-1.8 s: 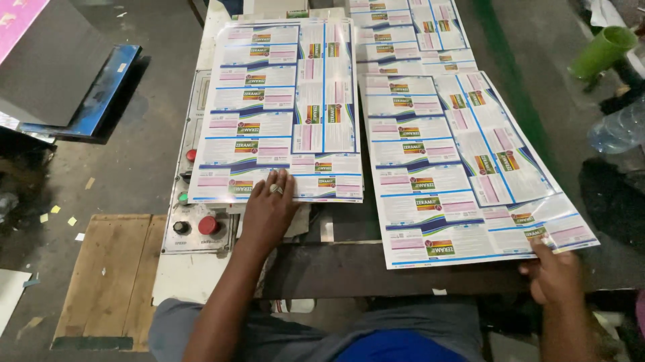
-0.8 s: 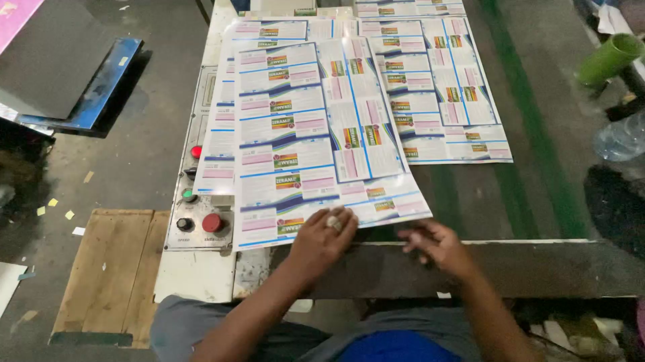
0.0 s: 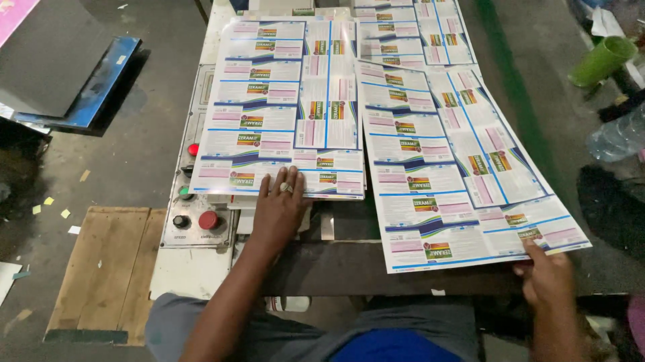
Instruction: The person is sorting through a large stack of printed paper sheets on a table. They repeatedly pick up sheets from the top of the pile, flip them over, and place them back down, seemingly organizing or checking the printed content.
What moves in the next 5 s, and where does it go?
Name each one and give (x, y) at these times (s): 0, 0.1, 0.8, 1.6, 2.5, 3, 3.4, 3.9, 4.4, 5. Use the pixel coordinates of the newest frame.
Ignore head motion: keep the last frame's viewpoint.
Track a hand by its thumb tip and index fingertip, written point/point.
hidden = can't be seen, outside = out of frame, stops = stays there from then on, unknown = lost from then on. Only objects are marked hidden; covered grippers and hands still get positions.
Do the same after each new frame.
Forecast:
printed paper sheet: (456, 163) (462, 166) (437, 119) (412, 42) (412, 42) (412, 42) hidden hidden hidden hidden
printed paper sheet: (282, 106) (282, 106) (286, 109) (361, 161) (444, 149) (392, 13) stops
printed paper sheet: hidden hidden hidden (248, 102) (283, 109) (279, 109) (319, 147) (420, 151) (451, 159) (409, 17)
left hand: (311, 204)/(298, 173) (302, 199)/(298, 174) (297, 199)/(300, 187) (311, 201)/(310, 186) (292, 194)/(296, 190) (297, 196)/(298, 182) (360, 247)/(363, 225) (316, 201)/(307, 178) (296, 196)/(297, 190) (288, 187)/(291, 175)
right hand: (526, 241)/(527, 234) (531, 246)/(532, 239) (495, 204)/(494, 196) (464, 220)/(459, 218) (520, 221)/(517, 218) (483, 187)/(488, 178) (387, 235)/(378, 230) (502, 220)/(503, 214) (515, 237)/(512, 234) (476, 203)/(478, 192)

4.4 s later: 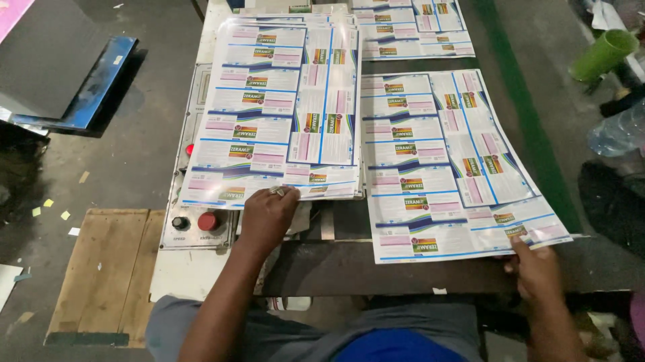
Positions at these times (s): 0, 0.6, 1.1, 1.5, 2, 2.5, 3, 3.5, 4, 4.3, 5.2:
printed paper sheet: (448, 163) (405, 20) (405, 20) (405, 20) (405, 20) (405, 20) hidden hidden hidden hidden hidden
printed paper sheet: (277, 111) (269, 115) (333, 149) (426, 155) (441, 161) (433, 102) (480, 27) (480, 27) (480, 27) (480, 27) hidden
printed paper sheet: hidden hidden hidden (269, 113) (272, 117) (282, 117) (361, 154) (421, 164) (468, 170) (457, 154) outside
printed paper sheet: hidden hidden hidden hidden hidden hidden hidden (292, 113) (292, 113) (290, 123) (397, 127)
left hand: (292, 200)/(294, 194) (284, 191)/(287, 179) (355, 249)/(357, 228) (311, 215)/(307, 187) (293, 197)/(297, 187) (296, 207)/(301, 196) (398, 256)/(400, 236) (351, 217)/(340, 192) (328, 203)/(321, 182) (323, 203)/(321, 187) (359, 214)/(365, 199)
right hand: (513, 238)/(510, 235) (474, 204)/(476, 193) (407, 221)/(403, 215) (509, 227)/(510, 222) (512, 231)/(511, 228) (484, 173)/(482, 170) (394, 244)/(384, 239) (476, 229)/(471, 226) (515, 236)/(515, 227) (496, 213)/(493, 205) (414, 205)/(405, 194)

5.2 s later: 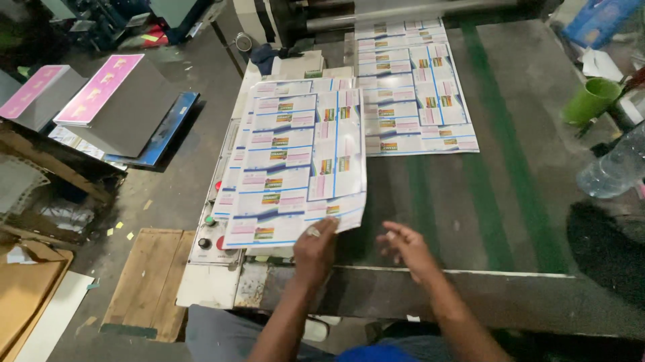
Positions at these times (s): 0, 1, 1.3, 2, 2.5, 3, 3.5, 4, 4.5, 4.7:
printed paper sheet: (300, 163) (426, 164) (417, 139) (389, 48) (389, 48) (389, 48) (389, 48) hidden hidden hidden
printed paper sheet: hidden (291, 145) (291, 144) (299, 142) (374, 154) (424, 153) (411, 57) stops
printed paper sheet: hidden hidden hidden hidden (286, 139) (286, 139) (292, 140) (336, 164) (437, 175) (436, 175)
left hand: (330, 234)/(335, 221) (308, 226)/(304, 208) (298, 217)/(300, 212) (320, 216)/(322, 206) (365, 236)/(367, 223) (317, 223)/(308, 206) (310, 215)/(312, 206) (380, 248)/(379, 231) (327, 226)/(310, 200) (320, 225)/(312, 204)
right hand: (395, 233)/(390, 223) (503, 248)/(501, 242) (488, 212)/(484, 207) (423, 197)/(423, 187) (448, 234)/(446, 230) (493, 231)/(491, 227) (456, 189)/(456, 183) (402, 234)/(394, 233) (507, 254)/(506, 249) (503, 254)/(502, 248)

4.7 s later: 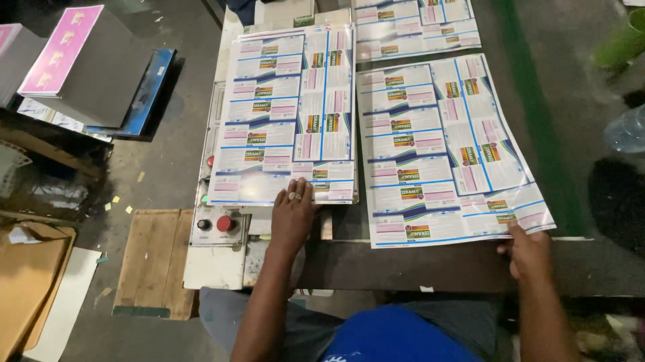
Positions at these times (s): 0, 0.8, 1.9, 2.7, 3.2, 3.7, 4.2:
printed paper sheet: (443, 151) (421, 19) (421, 19) (421, 19) hidden hidden hidden
printed paper sheet: (287, 116) (318, 144) (439, 150) (447, 80) stops
printed paper sheet: hidden hidden (287, 121) (305, 146) (363, 164) (447, 158) (438, 126)
printed paper sheet: hidden hidden hidden hidden (270, 137) (270, 137) (288, 131)
left hand: (317, 205)/(307, 183) (351, 216)/(352, 205) (310, 206)/(310, 195) (333, 224)/(333, 213) (362, 236)/(359, 215) (313, 212)/(301, 191) (300, 200)/(302, 192)
right hand: (510, 221)/(509, 215) (420, 209)/(414, 200) (501, 219)/(497, 213) (430, 209)/(427, 196) (433, 232)/(425, 228) (514, 237)/(514, 229) (483, 192)/(479, 186)

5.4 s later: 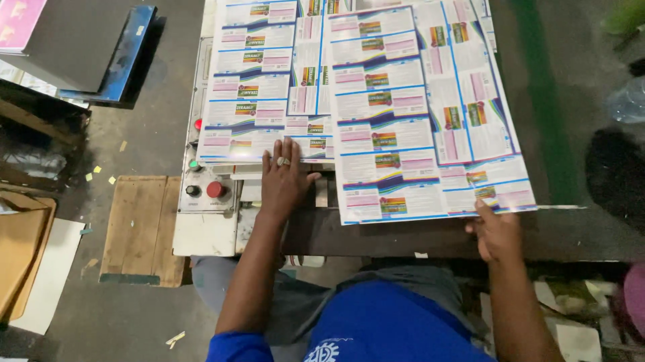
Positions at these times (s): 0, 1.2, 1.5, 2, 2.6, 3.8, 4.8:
printed paper sheet: (423, 113) (462, 6) (462, 6) (462, 6) (462, 6) hidden hidden
printed paper sheet: (277, 70) (282, 69) (340, 108) (419, 120) (443, 108) outside outside
printed paper sheet: hidden hidden hidden (273, 72) (267, 57) (345, 109) (436, 72)
printed paper sheet: hidden hidden hidden hidden hidden (234, 61) (280, 68)
left hand: (316, 170)/(295, 142) (289, 153)/(292, 149) (365, 202)/(371, 184) (316, 174)/(300, 144) (288, 154)/(287, 137) (349, 188)/(348, 172) (286, 158)/(286, 155)
right hand: (478, 203)/(481, 192) (459, 172)/(457, 161) (393, 200)/(388, 189) (480, 194)/(480, 187) (490, 185)/(491, 180) (418, 178)/(418, 170) (475, 135)/(473, 131)

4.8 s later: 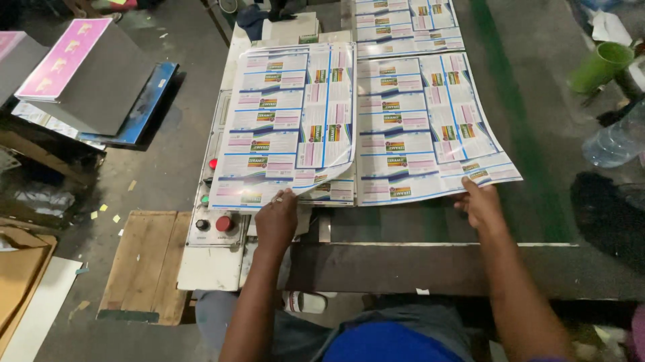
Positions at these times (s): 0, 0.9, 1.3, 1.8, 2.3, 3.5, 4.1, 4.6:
printed paper sheet: (425, 129) (390, 44) (390, 44) (390, 44) (390, 44) hidden hidden hidden
printed paper sheet: (290, 123) (366, 177) (448, 171) (427, 138) (421, 94) (421, 94) hidden hidden
printed paper sheet: hidden (211, 137) (211, 137) (285, 123) (295, 122) (434, 160) (404, 68) (404, 68)
printed paper sheet: hidden hidden hidden hidden hidden (289, 145) (361, 176) (465, 194)
left hand: (291, 200)/(291, 197) (318, 227)/(311, 203) (304, 212)/(288, 187) (286, 203)/(285, 201) (290, 204)/(295, 191) (285, 225)/(286, 215) (394, 279)/(394, 254) (287, 219)/(287, 195)
right hand: (464, 182)/(462, 178) (453, 226)/(450, 226) (516, 249)/(515, 245) (475, 201)/(472, 198) (435, 223)/(432, 213) (483, 232)/(486, 224) (422, 255)/(416, 247) (525, 271)/(529, 257)

